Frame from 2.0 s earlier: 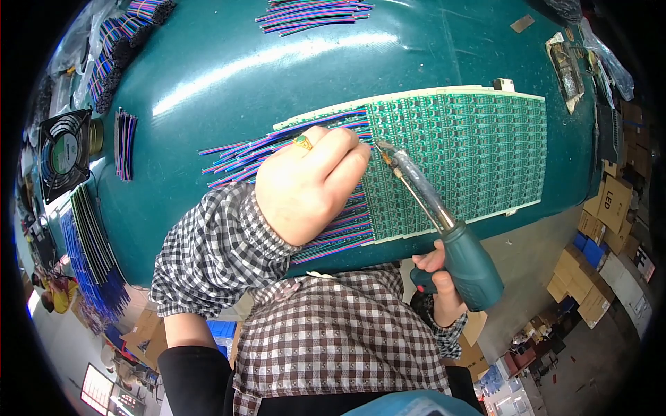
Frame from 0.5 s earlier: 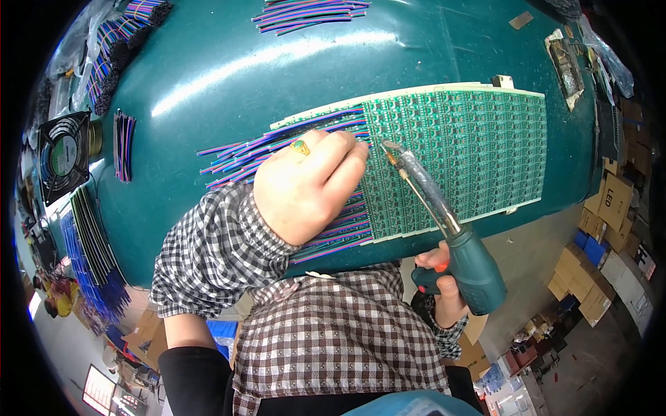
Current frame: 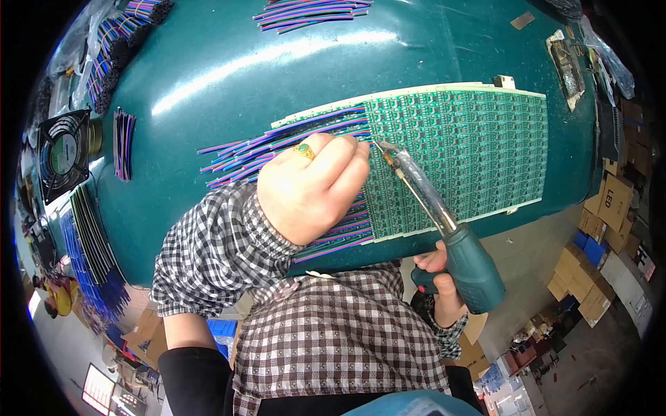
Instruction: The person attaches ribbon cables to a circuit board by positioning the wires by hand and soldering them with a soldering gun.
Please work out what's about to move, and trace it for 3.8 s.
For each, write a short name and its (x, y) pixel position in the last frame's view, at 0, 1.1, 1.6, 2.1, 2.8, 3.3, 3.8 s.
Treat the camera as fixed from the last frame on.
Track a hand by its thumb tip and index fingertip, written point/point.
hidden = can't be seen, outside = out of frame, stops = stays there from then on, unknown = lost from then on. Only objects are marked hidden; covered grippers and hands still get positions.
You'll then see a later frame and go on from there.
green soldering gun: (463, 241) (463, 241) (464, 242) (460, 243) (460, 243) (466, 242) (596, 261)
right hand: (435, 280)/(439, 236) (432, 277)/(437, 235) (437, 278)/(442, 235) (432, 281)/(437, 237) (433, 282)/(438, 237) (438, 281)/(440, 237) (581, 268)/(581, 235)

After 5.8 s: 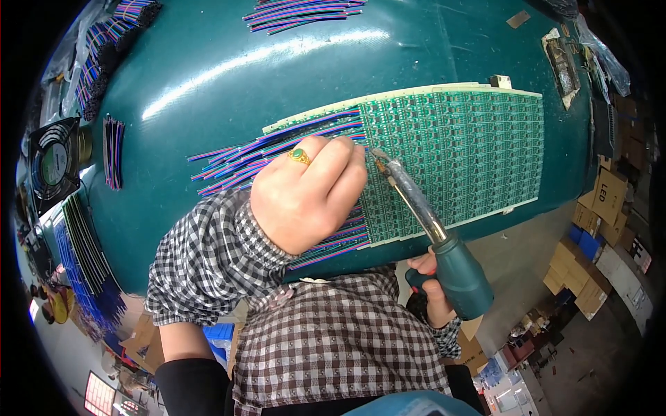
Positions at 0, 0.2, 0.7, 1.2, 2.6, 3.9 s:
green soldering gun: (450, 249) (456, 253) (472, 249) (503, 229) (500, 225) (453, 250)
multicolored ribbon cable: (359, 142) (358, 143) (358, 142) (347, 150) hidden hidden
multicolored ribbon cable: hidden hidden hidden hidden (354, 139) (360, 152)
left hand: (338, 174)/(357, 149) (335, 176)/(358, 150) (333, 172)/(357, 149) (311, 191)/(343, 160) (323, 155)/(348, 134) (340, 187)/(355, 159)
right hand: (409, 288)/(432, 246) (416, 289)/(436, 250) (451, 287)/(441, 248) (496, 276)/(473, 230) (492, 260)/(472, 223) (416, 284)/(435, 248)

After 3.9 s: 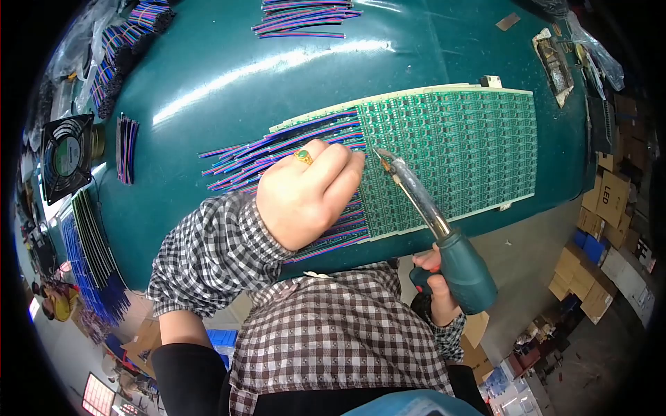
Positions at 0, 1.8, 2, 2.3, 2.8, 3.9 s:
right hand: (418, 280)/(436, 245) (408, 284)/(431, 248) (405, 286)/(429, 249) (402, 281)/(423, 257) (413, 285)/(430, 252) (409, 285)/(429, 252)

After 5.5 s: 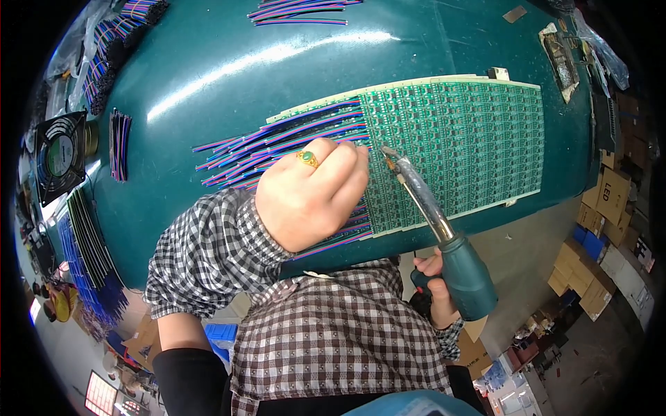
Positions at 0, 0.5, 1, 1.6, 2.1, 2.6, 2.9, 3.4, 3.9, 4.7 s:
green soldering gun: (455, 250) (482, 225) (505, 223) (498, 230) (485, 240) (453, 252) (447, 251) (445, 250) (454, 253) (448, 249)
multicolored ribbon cable: (301, 21) (301, 21) (302, 47) (332, 97) (359, 148) (360, 151) stops
left hand: (346, 178)/(360, 154) (333, 183)/(355, 157) (288, 62)/(291, 52) (305, 99)/(321, 85) (337, 188)/(362, 155) (343, 190)/(359, 159) (343, 191)/(358, 161) (339, 189)/(360, 161) (344, 190)/(358, 162) (344, 191)/(358, 162)
right hand: (418, 285)/(439, 250) (470, 268)/(453, 227) (496, 260)/(476, 221) (486, 266)/(472, 227) (474, 279)/(459, 237) (415, 289)/(433, 254) (409, 285)/(429, 254) (403, 284)/(424, 255) (414, 287)/(434, 250) (410, 286)/(431, 251)

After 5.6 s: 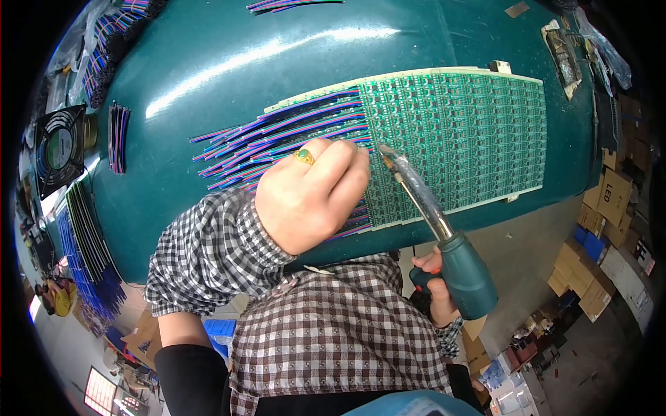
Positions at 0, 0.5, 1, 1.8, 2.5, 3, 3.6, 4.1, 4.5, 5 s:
green soldering gun: (454, 249) (450, 247) (454, 249) (454, 250) (451, 248) (462, 252) (604, 157) (617, 321) (481, 247) (452, 253)
multicolored ribbon cable: (365, 145) hidden hidden hidden (365, 146) (374, 143) (354, 158) (355, 138) (366, 147) (369, 150)
right hand: (417, 286)/(440, 246) (413, 284)/(434, 248) (415, 285)/(440, 248) (414, 286)/(438, 247) (414, 283)/(437, 247) (435, 287)/(443, 245) (594, 157)/(591, 150) unknown

